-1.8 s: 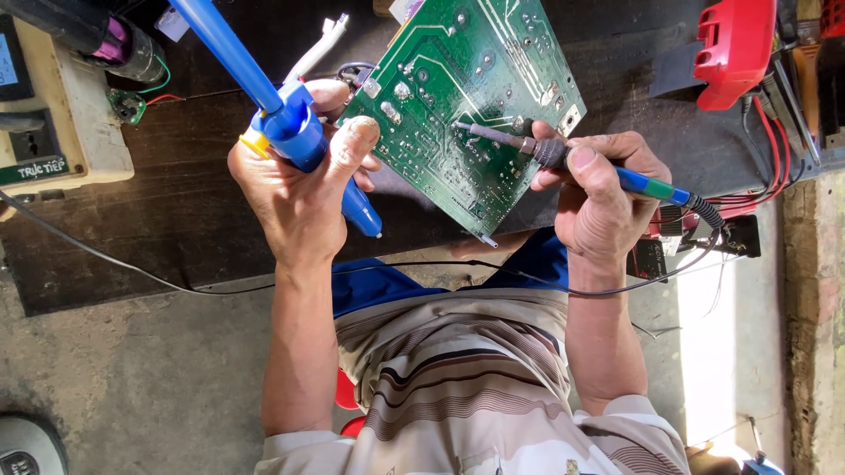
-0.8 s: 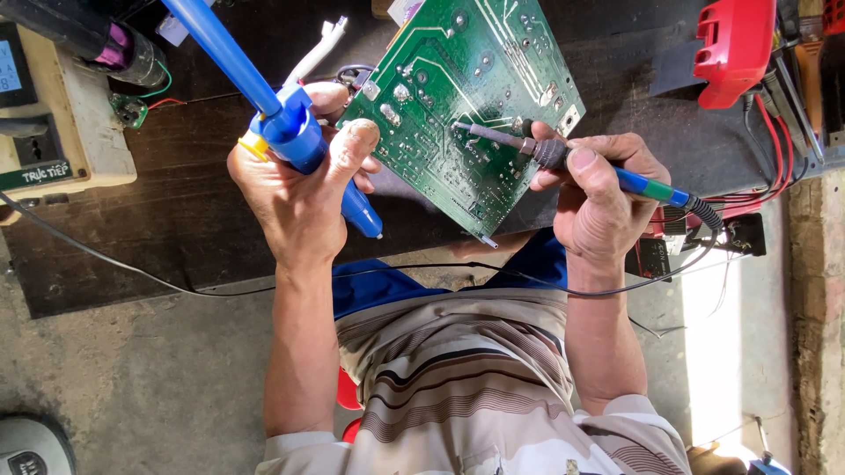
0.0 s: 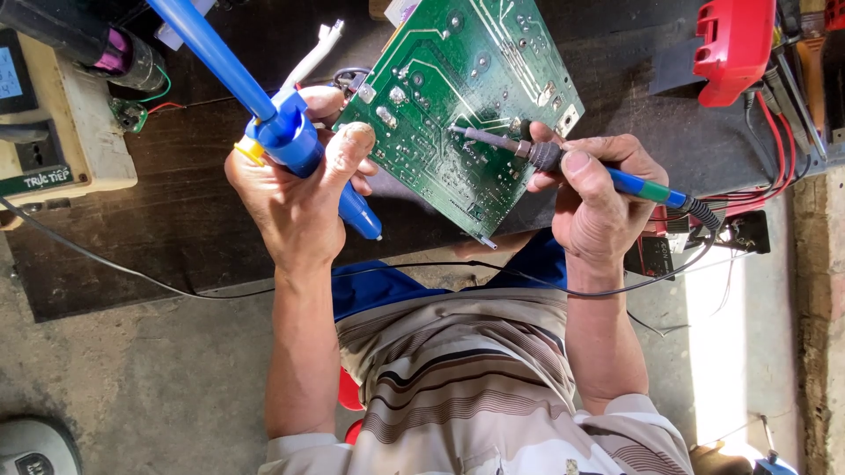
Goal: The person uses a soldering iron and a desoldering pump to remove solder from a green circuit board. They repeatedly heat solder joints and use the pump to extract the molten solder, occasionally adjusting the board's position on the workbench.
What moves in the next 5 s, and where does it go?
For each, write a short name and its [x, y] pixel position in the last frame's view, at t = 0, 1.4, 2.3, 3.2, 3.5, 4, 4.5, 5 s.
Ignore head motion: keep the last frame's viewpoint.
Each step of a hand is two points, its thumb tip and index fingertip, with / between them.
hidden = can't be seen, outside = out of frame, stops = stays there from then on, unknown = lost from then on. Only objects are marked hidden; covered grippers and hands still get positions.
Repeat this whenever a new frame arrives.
green circuit board: [462, 102] [452, 135] [427, 174] [450, 144] stops
blue-handled soldering iron: [584, 169] [588, 180] [589, 5] [583, 290] [524, 279] [514, 273] [510, 271] [501, 279]
blue and yellow desoldering pump: [281, 127] [309, 249] [298, 278] [321, 264] [317, 266] [317, 266] [318, 265] [311, 266]
left hand: [368, 129]/[340, 113] [359, 239]/[349, 249] [345, 267]/[334, 280] [363, 252]/[352, 257] [356, 253]/[348, 260] [362, 251]/[350, 256] [361, 250]/[350, 256] [351, 250]/[344, 257]
right hand: [570, 155]/[568, 158] [571, 177]/[584, 157] outside [551, 298]/[573, 277] [497, 278]/[508, 264] [487, 271]/[497, 257] [484, 265]/[493, 256] [474, 272]/[486, 258]

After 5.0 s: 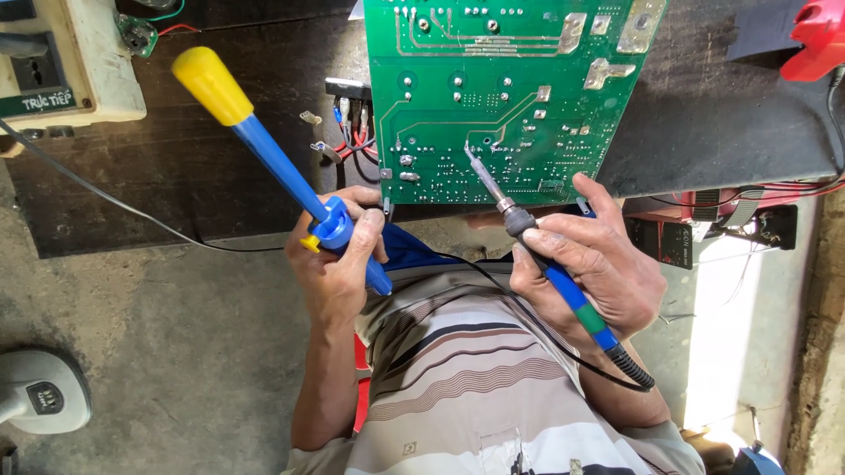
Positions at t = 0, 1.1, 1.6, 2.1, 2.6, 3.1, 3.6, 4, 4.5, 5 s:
blue-handled soldering iron: [544, 257] [556, 268] [563, 269] [560, 269] [612, 297] [679, 266] [673, 257] [651, 253] [538, 277] [513, 268]
blue and yellow desoldering pump: [331, 226] [440, 162] [449, 159] [399, 151] [7, 303] [334, 335] [340, 316] [327, 271] [321, 347] [345, 239]
left hand: [376, 211]/[367, 218] [403, 221]/[463, 91] [398, 242]/[457, 99] [330, 237]/[413, 95] outside/[103, 231] [360, 335]/[361, 328] [375, 313]/[371, 327] [368, 270]/[360, 281] [360, 341]/[354, 350] [389, 219]/[379, 192]
right hand: [513, 247]/[530, 233] [525, 240]/[536, 234] [529, 237]/[541, 231] [533, 230]/[539, 239] [583, 292]/[604, 279] [681, 267]/[686, 244] [676, 257]/[678, 239] [652, 254]/[659, 240] [509, 259]/[522, 254] [482, 260]/[495, 248]

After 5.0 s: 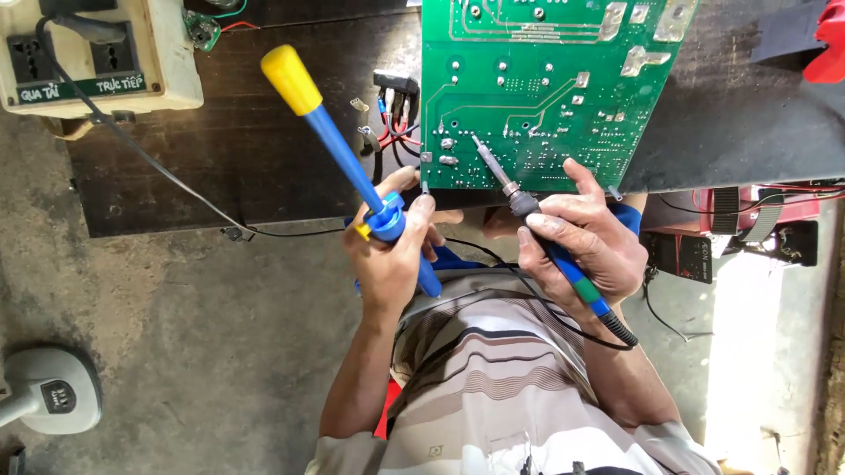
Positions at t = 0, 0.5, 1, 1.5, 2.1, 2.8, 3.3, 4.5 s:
blue-handled soldering iron: [551, 241] [552, 237] [559, 235] [557, 234] [553, 233] [547, 238] [557, 240] [615, 257]
blue and yellow desoldering pump: [384, 218] [390, 207] [398, 208] [398, 207] [389, 206] [382, 109] [421, 87] [126, 206]
left hand: [427, 199]/[417, 174] [436, 188]/[429, 169] [443, 191]/[435, 174] [445, 191]/[436, 174] [435, 191]/[427, 173] [403, 128]/[431, 8] [432, 165]/[451, 17] [49, 326]/[112, 118]
right hand: [519, 235]/[534, 221] [523, 232]/[536, 217] [531, 227]/[543, 214] [527, 231]/[541, 213] [523, 219]/[539, 207] [519, 213]/[528, 208] [529, 208]/[529, 208] [585, 268]/[605, 238]

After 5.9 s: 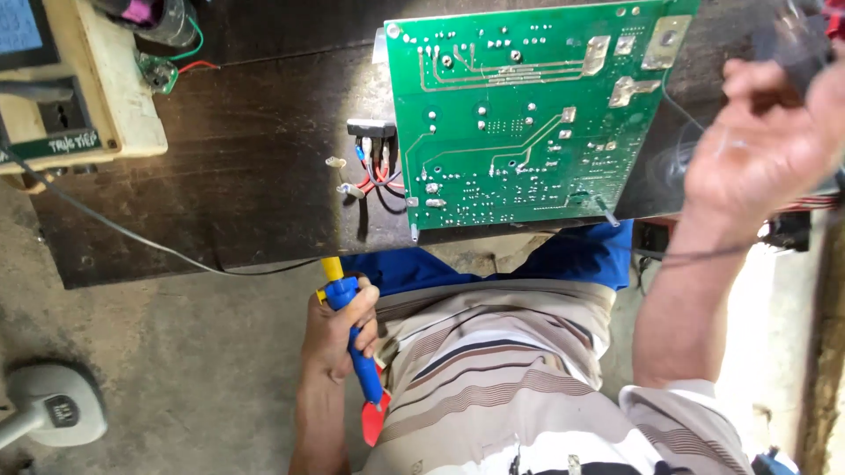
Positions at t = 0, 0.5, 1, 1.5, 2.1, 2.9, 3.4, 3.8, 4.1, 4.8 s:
blue-handled soldering iron: [799, 46] outside [639, 162] [603, 303] [531, 293] [527, 295] [696, 305] [696, 252] [705, 255] [719, 270]
blue and yellow desoldering pump: [343, 296] [324, 373] [56, 375] [122, 328] [346, 274] [289, 303] [335, 270] [336, 261] stops
left hand: [378, 294]/[370, 295] [357, 373]/[355, 365] [43, 390]/[79, 372] [132, 304]/[153, 290] [392, 253]/[384, 243] [340, 290]/[324, 257] [389, 249]/[379, 249] [379, 241]/[366, 241] stops
right hand: [831, 73]/[813, 62] outside unknown

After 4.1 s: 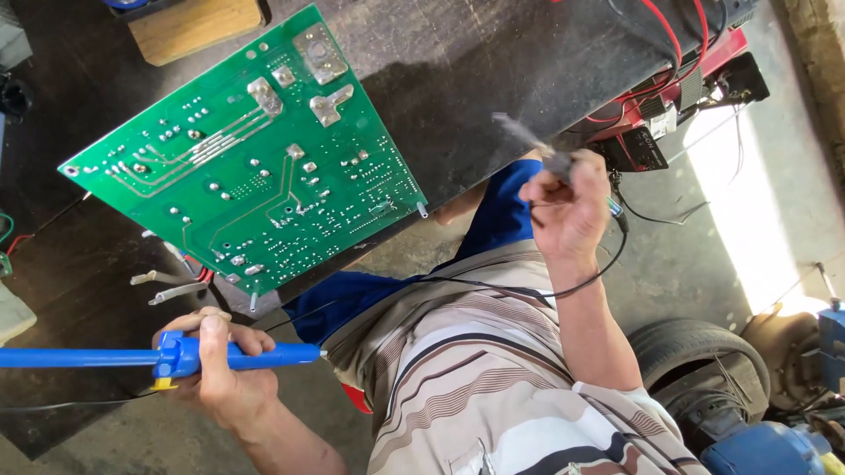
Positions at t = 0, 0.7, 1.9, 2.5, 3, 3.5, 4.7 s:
blue-handled soldering iron: [570, 174] [583, 186] [615, 206] [563, 263] [386, 305] [361, 309] [338, 329]
blue and yellow desoldering pump: [174, 358] [179, 352] [181, 352] [193, 343] [214, 337] [216, 338] [161, 371]
left hand: [215, 317]/[209, 321] [218, 312]/[209, 318] [220, 312]/[210, 318] [234, 305]/[230, 303] [249, 306]/[243, 300] [248, 307]/[242, 301] [196, 332]/[191, 328]
right hand: [589, 166]/[574, 172] [581, 179]/[579, 173] [577, 200]/[585, 204] [539, 270]/[563, 256] [363, 309]/[372, 295] [339, 307]/[337, 302] [311, 314]/[311, 316]

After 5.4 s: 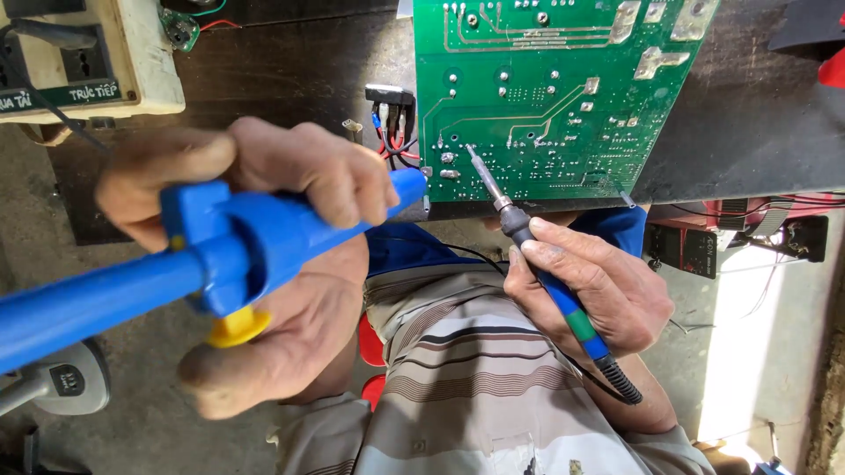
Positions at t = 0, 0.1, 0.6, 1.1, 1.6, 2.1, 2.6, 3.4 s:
blue-handled soldering iron: [545, 270] [546, 270] [564, 261] [541, 270] [573, 245] [587, 236] stops
blue and yellow desoldering pump: [227, 253] [253, 237] [262, 204] [236, 203] [236, 203] [263, 201] [345, 204] [361, 196]
left hand: [194, 407]/[210, 169] [218, 380]/[237, 152] [217, 346]/[257, 105] [197, 328]/[224, 114] [196, 318]/[228, 125] [223, 318]/[260, 114] [321, 267]/[355, 119] [339, 267]/[367, 135]
right hand: [513, 242]/[528, 245] [511, 242]/[528, 244] [520, 240]/[539, 235] [502, 233]/[520, 237] [520, 224]/[538, 211] [525, 219]/[543, 206] [524, 223]/[546, 213] [527, 231]/[543, 213]

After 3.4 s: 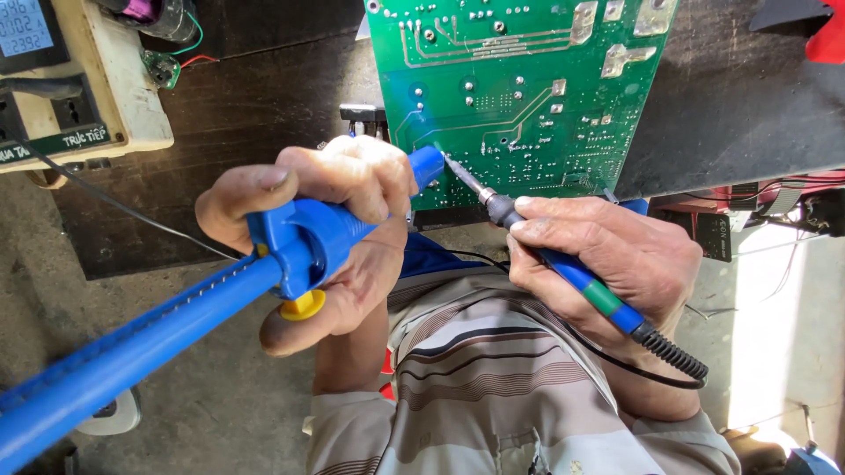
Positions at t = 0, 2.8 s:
blue-handled soldering iron: [554, 256] outside
blue and yellow desoldering pump: [297, 251] [265, 340]
left hand: [283, 320]/[295, 195] [299, 334]/[290, 317]
right hand: [500, 249]/[511, 231] outside

